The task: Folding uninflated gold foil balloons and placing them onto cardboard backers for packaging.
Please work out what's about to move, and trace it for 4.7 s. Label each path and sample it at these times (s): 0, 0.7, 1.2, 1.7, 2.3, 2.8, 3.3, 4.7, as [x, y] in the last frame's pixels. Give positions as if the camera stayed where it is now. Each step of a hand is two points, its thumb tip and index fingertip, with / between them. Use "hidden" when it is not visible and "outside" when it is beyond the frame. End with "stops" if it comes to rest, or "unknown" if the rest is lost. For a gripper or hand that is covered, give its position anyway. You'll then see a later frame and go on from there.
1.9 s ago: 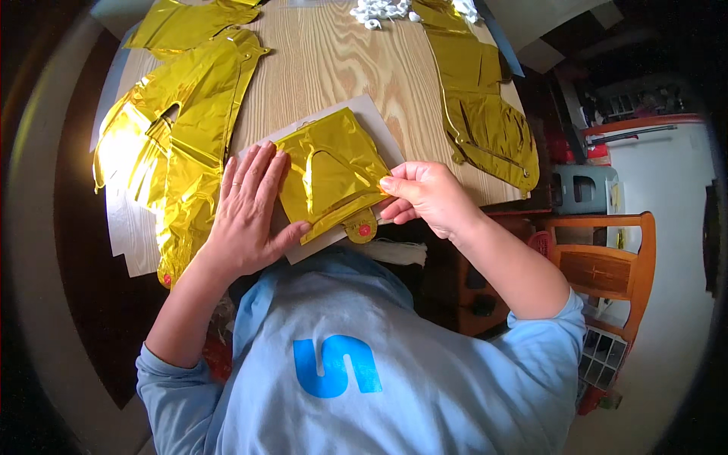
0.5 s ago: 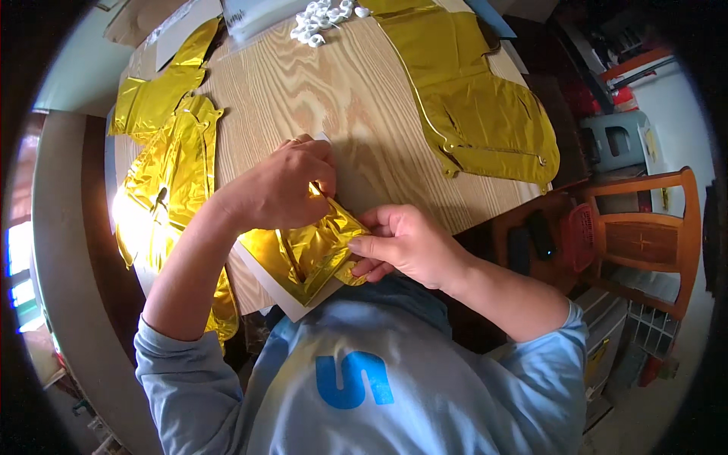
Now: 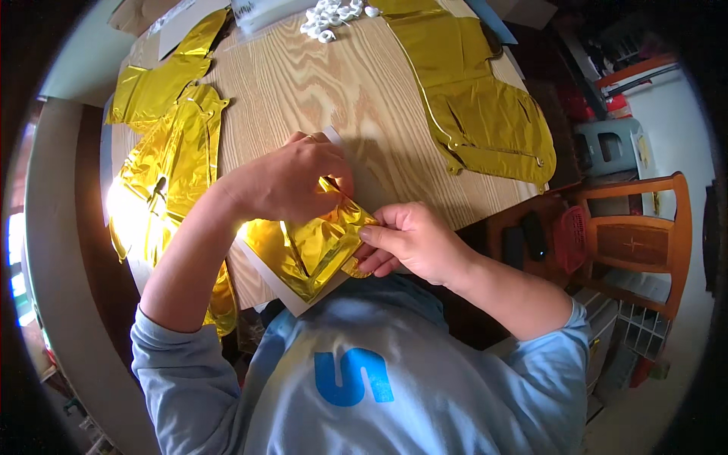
gold foil balloon: [311, 239] [306, 231] [302, 242] [300, 237] [301, 234] [292, 233] [300, 219] [290, 205]
left hand: [335, 200]/[340, 194] [291, 177]/[285, 171] [289, 175]/[287, 167] [225, 277]/[282, 293] [289, 277]/[298, 246] [305, 294]/[309, 269] [299, 292]/[292, 247] [292, 276]/[248, 223]
right hand: [360, 231]/[356, 242] [350, 218]/[348, 223] [342, 233]/[338, 241] [347, 223]/[342, 233] [365, 246]/[358, 253] [359, 269]/[357, 274] [367, 260]/[361, 262] [365, 235]/[371, 241]

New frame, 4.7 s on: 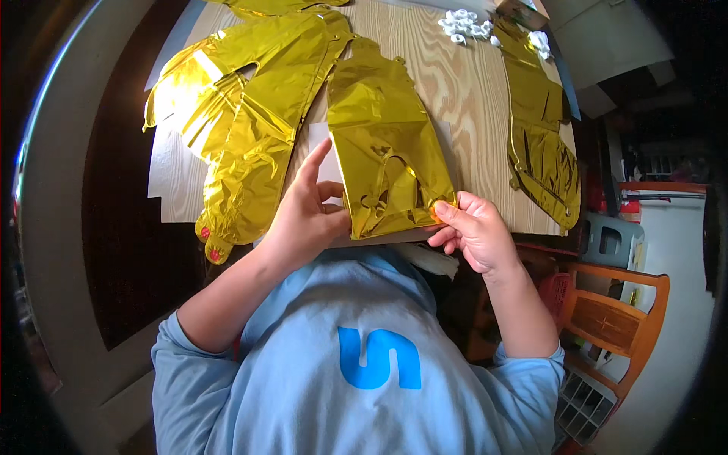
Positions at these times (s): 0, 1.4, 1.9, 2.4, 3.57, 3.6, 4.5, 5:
gold foil balloon: [384, 146] [383, 136] [385, 135] [384, 125] [380, 130] [380, 130] [381, 126] [387, 119]
left hand: [355, 209]/[328, 144] [336, 216]/[331, 143] [352, 217]/[376, 184] [383, 211]/[414, 176] [362, 208]/[359, 127] [361, 207]/[357, 126] [346, 232]/[344, 168] [389, 205]/[395, 148]
right hand: [439, 201]/[433, 210] [429, 209]/[444, 214] [429, 215]/[437, 188] [429, 214]/[438, 189] [392, 197]/[422, 139] [392, 198]/[423, 139] unknown

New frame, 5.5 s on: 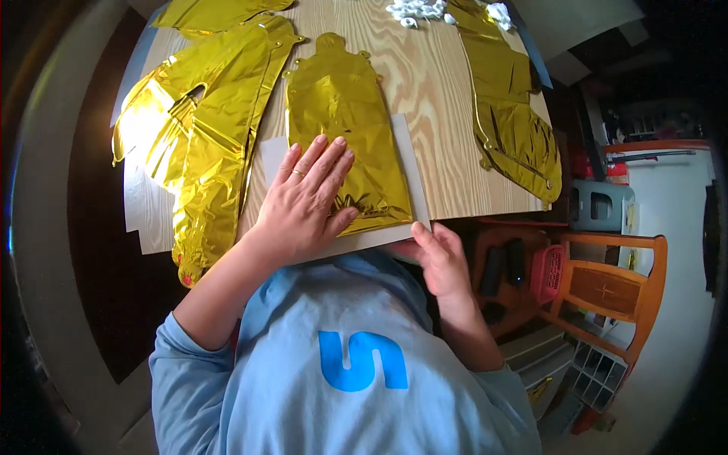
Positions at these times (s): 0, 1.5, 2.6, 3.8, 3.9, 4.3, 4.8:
gold foil balloon: [347, 127] [343, 151] [338, 151] [341, 126] [343, 125] [350, 120] [351, 119]
grey cardboard backer: [413, 176] [410, 190] [412, 187] [413, 155] stops
left hand: [349, 211]/[348, 152] [301, 258]/[315, 242] [304, 266]/[310, 251] [305, 235]/[317, 216] [304, 235]/[317, 214] [298, 213]/[311, 196] [305, 177]/[300, 136]
right hand: [415, 225]/[407, 231] [411, 224]/[404, 227] [412, 223]/[405, 224] [355, 245]/[353, 196] [348, 253]/[339, 201] [341, 253]/[321, 205] [339, 253]/[319, 206]

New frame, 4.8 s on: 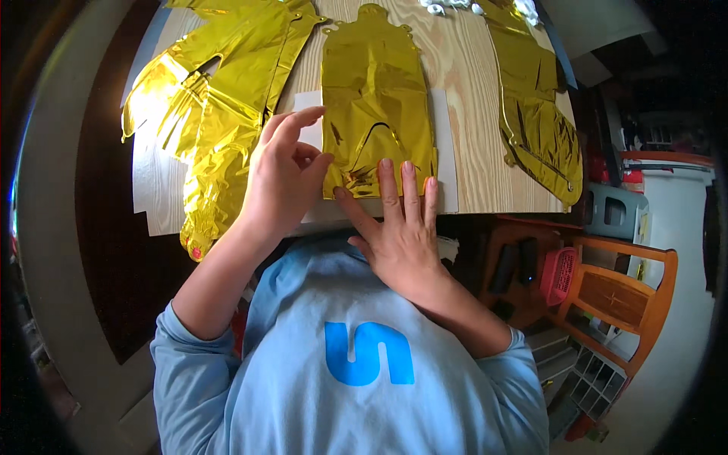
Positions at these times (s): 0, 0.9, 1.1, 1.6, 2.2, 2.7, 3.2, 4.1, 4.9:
grey cardboard backer: [445, 146] [445, 146] [445, 146] [445, 146] [445, 146] [439, 122] [440, 119] [410, 209] [402, 210]
left hand: [324, 159]/[321, 116] [357, 188]/[347, 125] unknown
right hand: [354, 240]/[337, 190] [361, 241]/[352, 191] [389, 211]/[395, 160] [427, 166]/[442, 157] [447, 173]/[442, 177] [433, 174]/[439, 157] [432, 168]/[437, 153] [432, 138]/[423, 146] [429, 134]/[425, 138]

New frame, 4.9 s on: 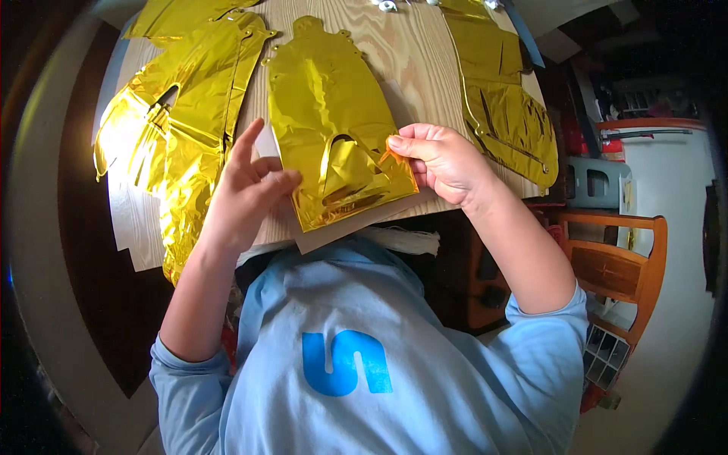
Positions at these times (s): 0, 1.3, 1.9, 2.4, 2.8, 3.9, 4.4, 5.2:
gold foil balloon: [332, 121] [340, 118] [352, 115] [357, 111] [361, 110] stops
grey cardboard backer: [370, 218] [445, 178] stops
left hand: [294, 172]/[263, 125] [307, 156]/[266, 90] [313, 151]/[277, 83] [314, 145]/[285, 73] [319, 144]/[323, 96] [352, 173]/[363, 148] [321, 195]/[331, 142] [345, 185]/[341, 129]
right hand: [390, 137]/[387, 141] [404, 126]/[412, 128] [410, 133]/[422, 140] [414, 137]/[426, 141] [413, 137]/[426, 138] [370, 213]/[379, 140] [369, 215]/[375, 142] [428, 192]/[442, 147]

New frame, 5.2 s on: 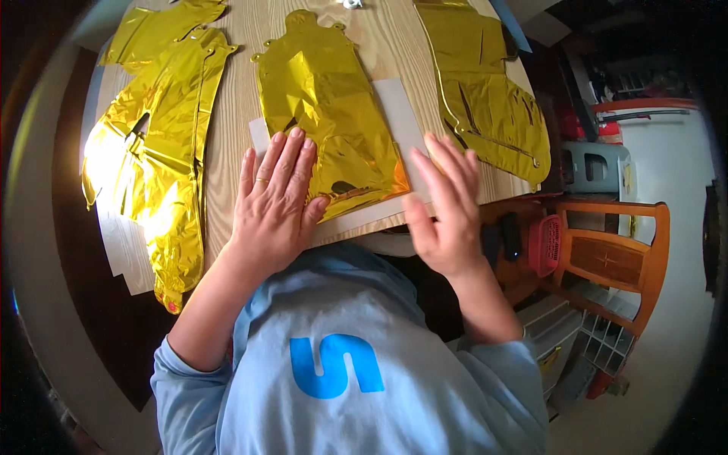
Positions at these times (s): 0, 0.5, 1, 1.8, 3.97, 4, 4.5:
gold foil balloon: [324, 114] [324, 113] [323, 116] [323, 117] [345, 182] [347, 185] [322, 223]
grey cardboard backer: [402, 125] [402, 125] [402, 125] [402, 125] [418, 229] [422, 226] [411, 265]
left hand: [318, 198]/[308, 142] [317, 198]/[309, 142] [304, 214]/[297, 138] [308, 192]/[306, 134] [318, 237]/[285, 173] [317, 240]/[285, 176] [276, 240]/[233, 146]
right hand: [401, 202]/[414, 151] [328, 252]/[329, 193] [329, 264]/[324, 195] [330, 264]/[313, 204] [425, 239]/[437, 231] [421, 241]/[427, 229] [395, 275]/[387, 254]

